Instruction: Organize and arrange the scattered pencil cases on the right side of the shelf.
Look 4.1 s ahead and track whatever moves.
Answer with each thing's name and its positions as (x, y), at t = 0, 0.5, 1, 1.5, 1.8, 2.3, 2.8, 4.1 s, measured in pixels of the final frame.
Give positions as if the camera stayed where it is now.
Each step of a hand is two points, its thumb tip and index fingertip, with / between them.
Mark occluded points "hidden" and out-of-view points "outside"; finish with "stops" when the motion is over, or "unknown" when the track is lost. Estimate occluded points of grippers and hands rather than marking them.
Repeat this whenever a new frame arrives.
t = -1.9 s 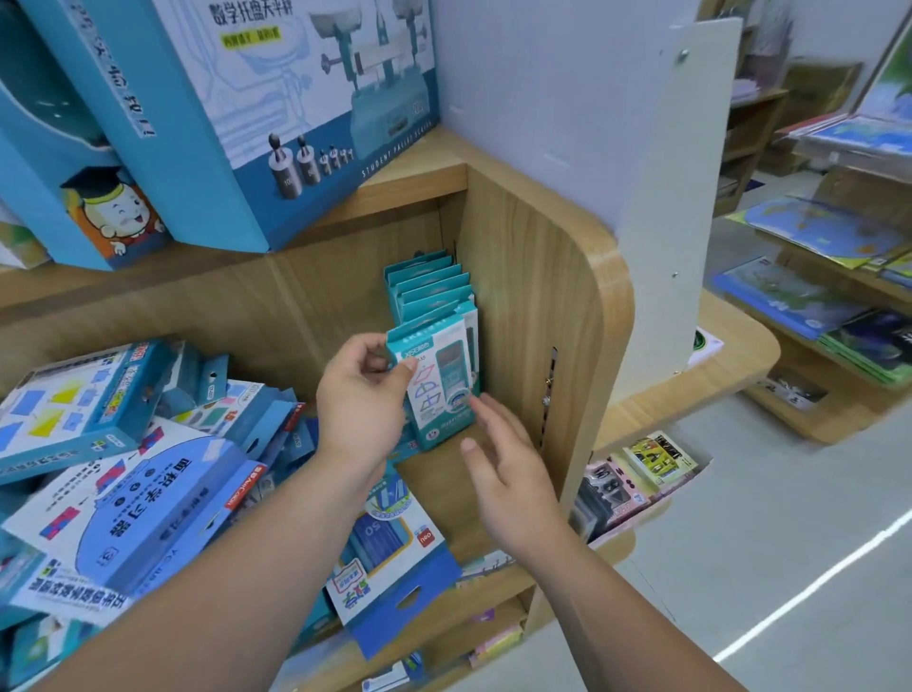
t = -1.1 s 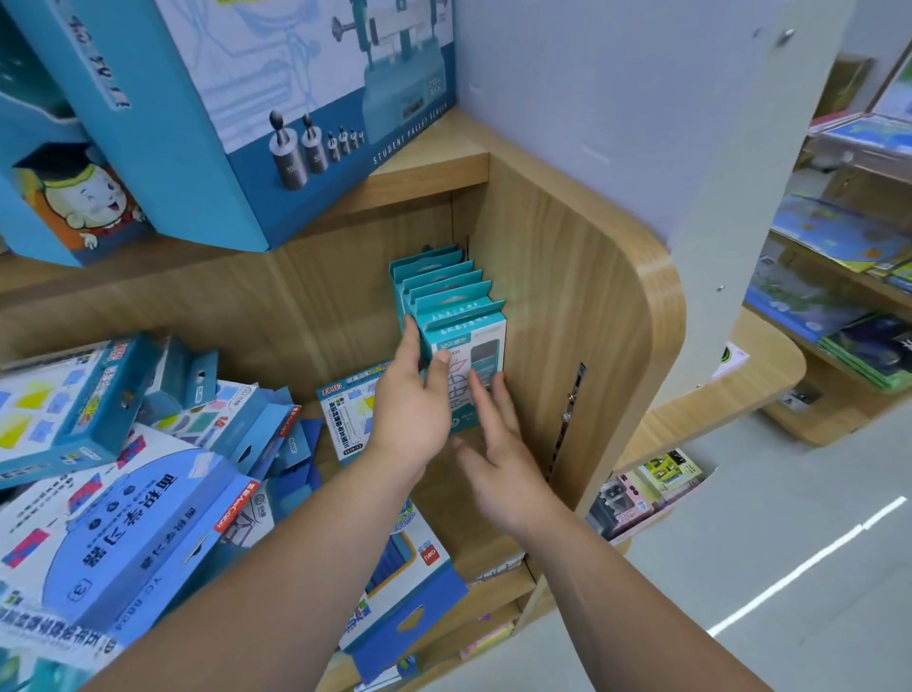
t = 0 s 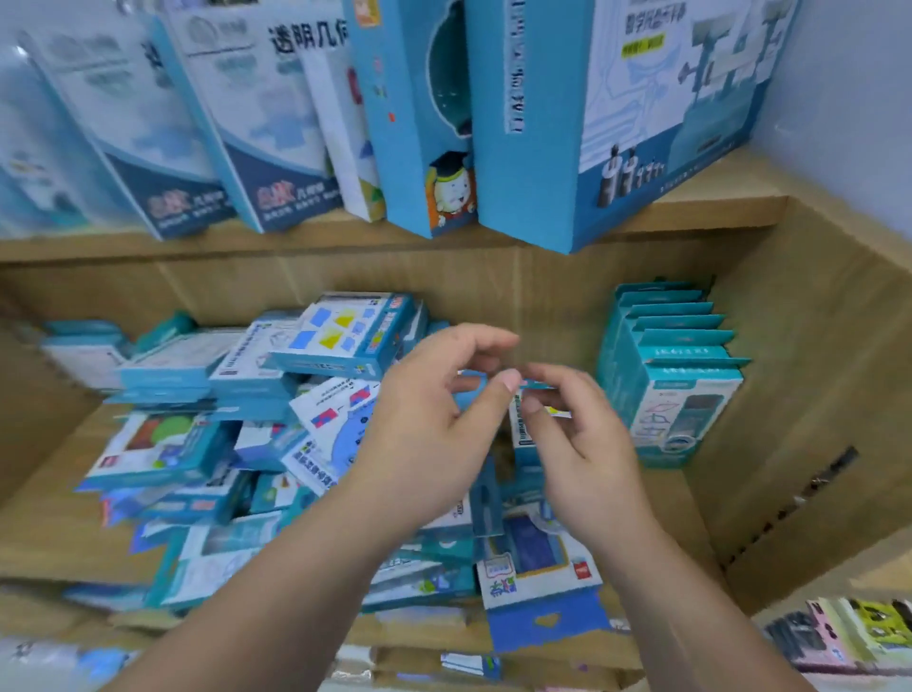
small blue and white box with grey diagrams: (178, 360) (178, 360) (170, 363) (141, 337) (135, 339) (68, 403) outside (82, 370)
left hand: (509, 377)/(526, 347) (143, 381)/(146, 363) (126, 400)/(129, 357) (53, 379)/(74, 335) (56, 368)/(72, 321) (59, 429)/(93, 352) outside (85, 421)/(70, 376)
right hand: (527, 400)/(513, 373) (188, 395)/(201, 372) (195, 426)/(199, 370) (179, 341)/(159, 329) (170, 342)/(131, 329) (25, 364)/outside outside (68, 384)/(89, 353)

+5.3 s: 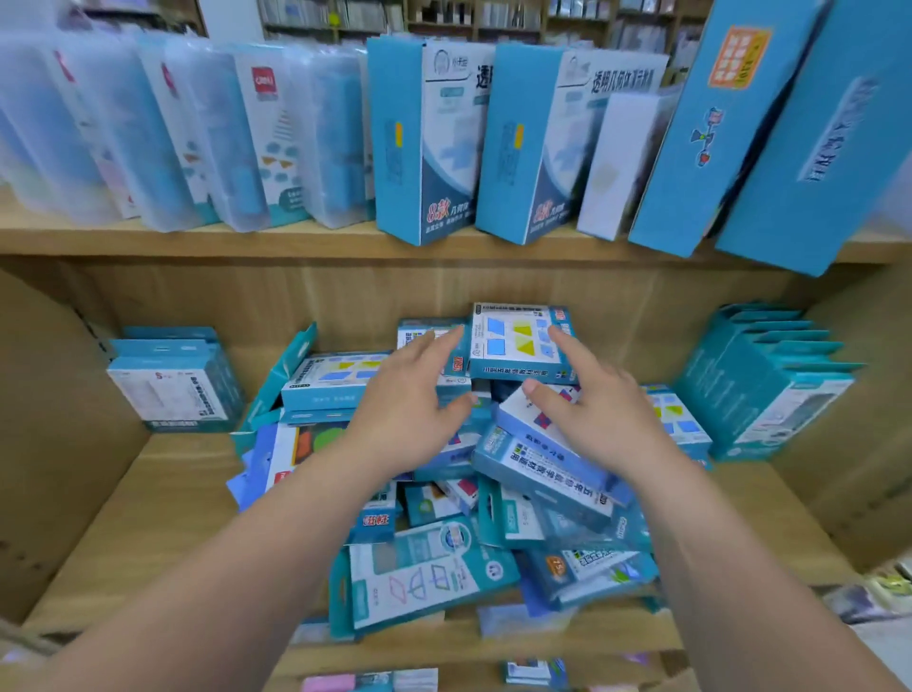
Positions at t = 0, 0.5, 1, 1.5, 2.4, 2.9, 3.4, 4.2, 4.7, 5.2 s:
teal box with blue and yellow shapes: (520, 341) (512, 334) (377, 361) (170, 404) (166, 428) (131, 445) stops
slim teal ruler-set box with hang tab: (278, 382) (278, 382) (278, 382) (278, 382) (247, 363) (232, 360) (453, 402) (809, 433) (782, 424) (788, 421)
left hand: (472, 390)/(458, 326) (478, 382)/(475, 328) (326, 422)/(320, 364) (123, 418)/(52, 381) (123, 465)/(102, 405) (169, 387)/(160, 331) (425, 371)/(433, 331) (811, 385)/(823, 378) (795, 388)/(780, 384) (808, 391)/(784, 392)
right hand: (529, 379)/(549, 333) (534, 385)/(545, 344) (415, 398)/(436, 352) (216, 435)/(231, 400) (253, 342)/(256, 310) (252, 332)/(252, 284) (500, 354)/(531, 301) (861, 421)/(873, 391) (783, 470)/(810, 432) (789, 457)/(816, 414)

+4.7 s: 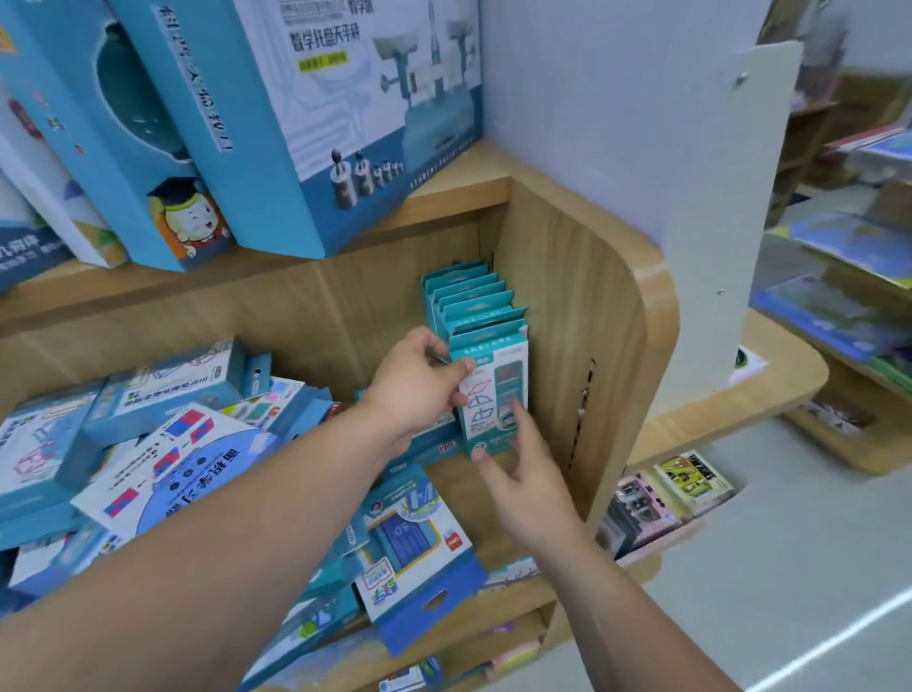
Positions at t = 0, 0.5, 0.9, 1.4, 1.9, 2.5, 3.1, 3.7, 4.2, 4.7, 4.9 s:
slim teal ruler-set box with hang tab: (493, 390) (499, 384) (501, 407) (501, 407) (501, 407) (501, 407) (501, 407) (501, 407) (501, 407) hidden hidden
white and blue area-learning box with red squares: (178, 471) (178, 471) (178, 471) (178, 471) (39, 517) outside (153, 450) (234, 451) (213, 457) (234, 447) (234, 447)
left hand: (469, 357)/(450, 357) (479, 357)/(457, 365) (323, 385)/(309, 384) outside outside outside outside outside outside outside outside
right hand: (474, 449)/(511, 393) (477, 433)/(510, 373) (376, 435)/(375, 418) (88, 584)/(153, 445) outside outside (129, 426)/(96, 423) (199, 415)/(202, 418) (124, 429)/(172, 404) outside outside

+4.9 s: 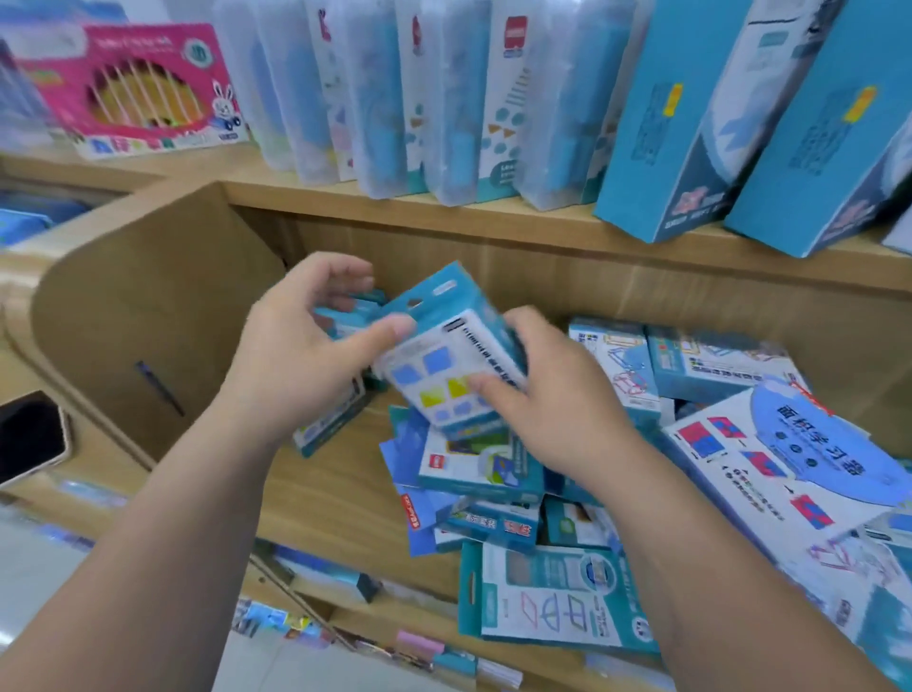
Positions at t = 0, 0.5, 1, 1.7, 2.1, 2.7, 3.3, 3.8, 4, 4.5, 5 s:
teal box with blue and yellow shapes: (331, 418) (327, 373) (329, 380) (330, 379) (369, 367) (414, 361) (412, 358) (409, 351) stops
teal box with blue and yellow shapes: (449, 352) (403, 307) (425, 339) (415, 338) (422, 310) stops
box with green disc in window: (477, 459) (477, 459) (477, 459) (477, 459) (477, 459) (477, 459) (477, 459) (477, 459) (477, 459) (477, 459) (473, 436)
left hand: (408, 319)/(376, 277) (315, 379)/(304, 334) (314, 386)/(309, 338) (312, 390)/(314, 337) (357, 361)/(367, 311) (395, 327)/(412, 311) (388, 353)/(379, 326) (377, 350)/(370, 318) (361, 364)/(345, 326) (365, 373)/(345, 320) (411, 415)/(415, 394)
right hand: (467, 376)/(489, 340) (423, 326)/(437, 292) (442, 352)/(458, 331) (437, 334)/(460, 316) (460, 339)/(457, 334) (461, 364)/(465, 346) (437, 351)/(454, 324) (437, 345)/(460, 316) (435, 345)/(461, 311) (419, 360)/(453, 322) (496, 420)/(490, 405)

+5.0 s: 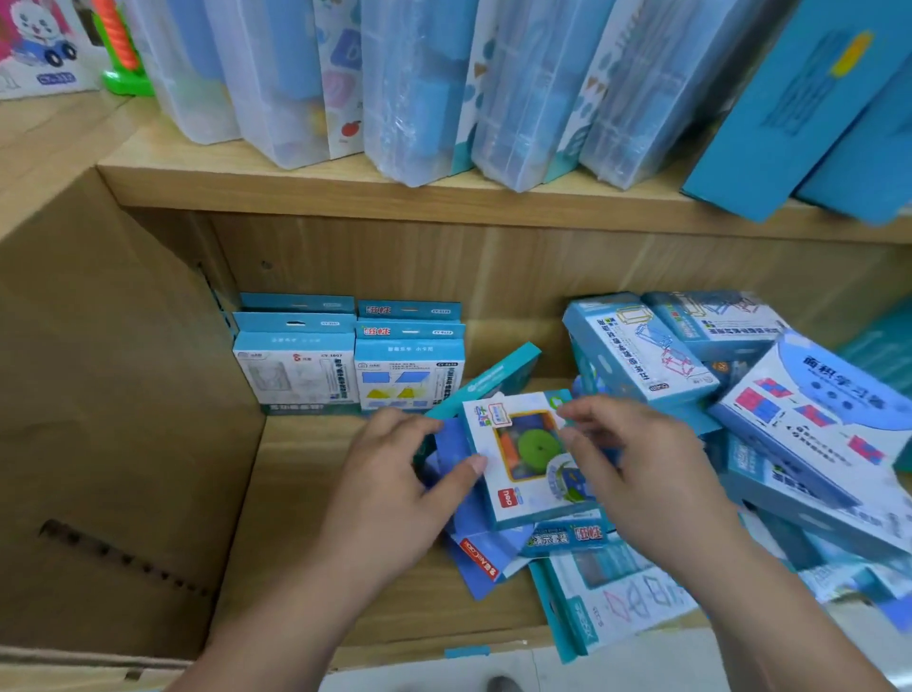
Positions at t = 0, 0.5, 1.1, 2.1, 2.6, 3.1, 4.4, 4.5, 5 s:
box with green disc in window: (527, 454) (528, 454) (511, 475) (511, 475) (511, 475) (511, 475) hidden hidden hidden
slim teal ruler-set box with hang tab: (487, 382) (487, 382) (479, 388) (476, 298) (517, 415) outside outside outside outside
left hand: (478, 459)/(445, 422) (530, 536)/(498, 389) (449, 409)/(447, 405) (421, 319)/(339, 279) (505, 391)/(485, 373) outside outside outside outside
right hand: (568, 436)/(560, 421) (554, 499)/(563, 467) (529, 374)/(499, 379) (581, 342)/(534, 332) (610, 505)/(581, 506) outside outside outside outside

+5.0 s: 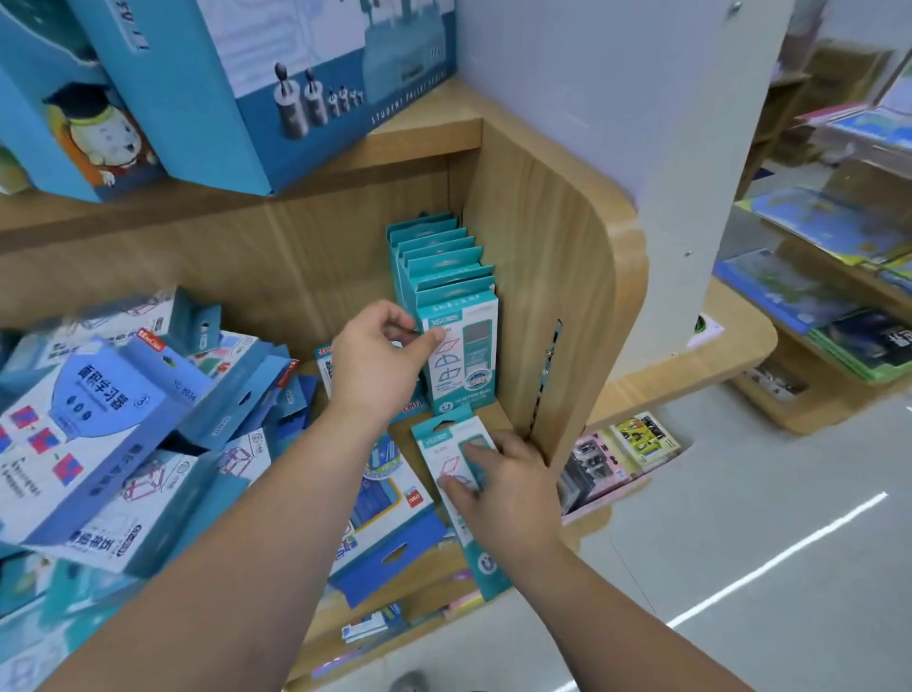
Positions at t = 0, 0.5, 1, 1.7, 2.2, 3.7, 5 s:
slim teal ruler-set box with hang tab: (460, 350) (464, 335) (466, 303) stops
slim teal ruler-set box with hang tab: (467, 492) (470, 452) (467, 370) (470, 374) (473, 361) (476, 368) (485, 371)
left hand: (440, 327)/(415, 331) (430, 324)/(410, 319) (411, 313)/(418, 311) (443, 351)/(427, 310) (451, 343)/(428, 316) (473, 335)/(421, 294) (430, 397)/(402, 345)
right hand: (443, 479)/(461, 454) (449, 483)/(478, 408) (441, 409)/(484, 343) (454, 463)/(470, 391) (460, 428)/(470, 351) (463, 440)/(471, 362) (474, 461)/(473, 388)

